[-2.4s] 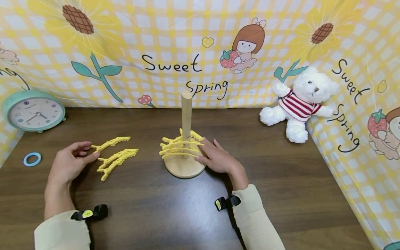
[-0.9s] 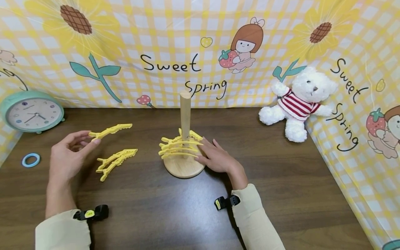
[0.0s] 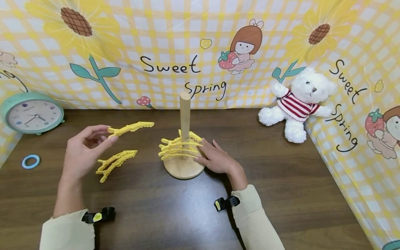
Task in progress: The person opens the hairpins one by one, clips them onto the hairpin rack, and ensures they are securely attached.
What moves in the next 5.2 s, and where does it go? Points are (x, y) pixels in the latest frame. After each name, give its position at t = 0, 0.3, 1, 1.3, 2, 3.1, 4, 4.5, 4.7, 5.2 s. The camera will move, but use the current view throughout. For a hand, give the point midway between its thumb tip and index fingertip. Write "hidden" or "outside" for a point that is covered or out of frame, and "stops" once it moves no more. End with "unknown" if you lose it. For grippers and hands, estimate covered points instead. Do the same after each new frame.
yellow alligator hair clip: (131, 128) (140, 126) (152, 129) (160, 133) (176, 134) (180, 137) stops
left hand: (107, 134) (115, 132) (126, 134) (137, 137) (156, 138) (158, 141) (139, 139) (116, 142) (107, 143) (94, 151)

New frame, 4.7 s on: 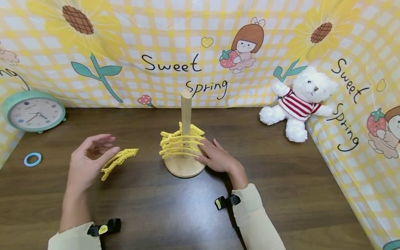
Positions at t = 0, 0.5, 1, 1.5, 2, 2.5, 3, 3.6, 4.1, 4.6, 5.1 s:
yellow alligator hair clip: (121, 153) (121, 153) (121, 153) (117, 156) (121, 152) (125, 150) (123, 146) (127, 134) (130, 128) (137, 126) (144, 123)
left hand: (109, 142) (95, 150) (97, 156) (100, 156) (102, 154) (106, 151) (104, 146) (106, 136) (109, 134) (115, 133) (122, 133)

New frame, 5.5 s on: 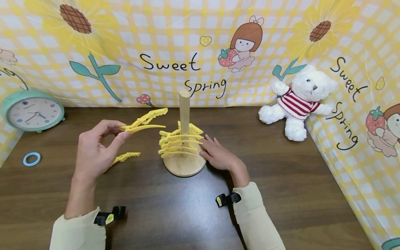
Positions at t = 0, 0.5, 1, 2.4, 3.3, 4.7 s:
yellow alligator hair clip: (144, 122) (155, 121) (174, 123) (180, 128) stops
left hand: (123, 131) (138, 133) (156, 130) (155, 134) (104, 137) (110, 162)

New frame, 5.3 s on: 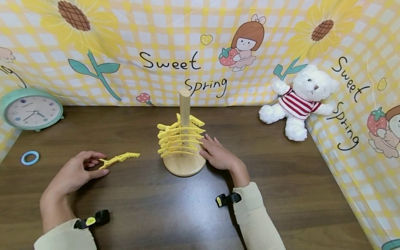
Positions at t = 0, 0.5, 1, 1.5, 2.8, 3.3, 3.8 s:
yellow alligator hair clip: (120, 158) (121, 152) (120, 139) (123, 121) (162, 118) (177, 118) (179, 120)
left hand: (104, 162) (104, 157) (100, 143) (105, 132) (144, 129) (159, 126) (159, 126)

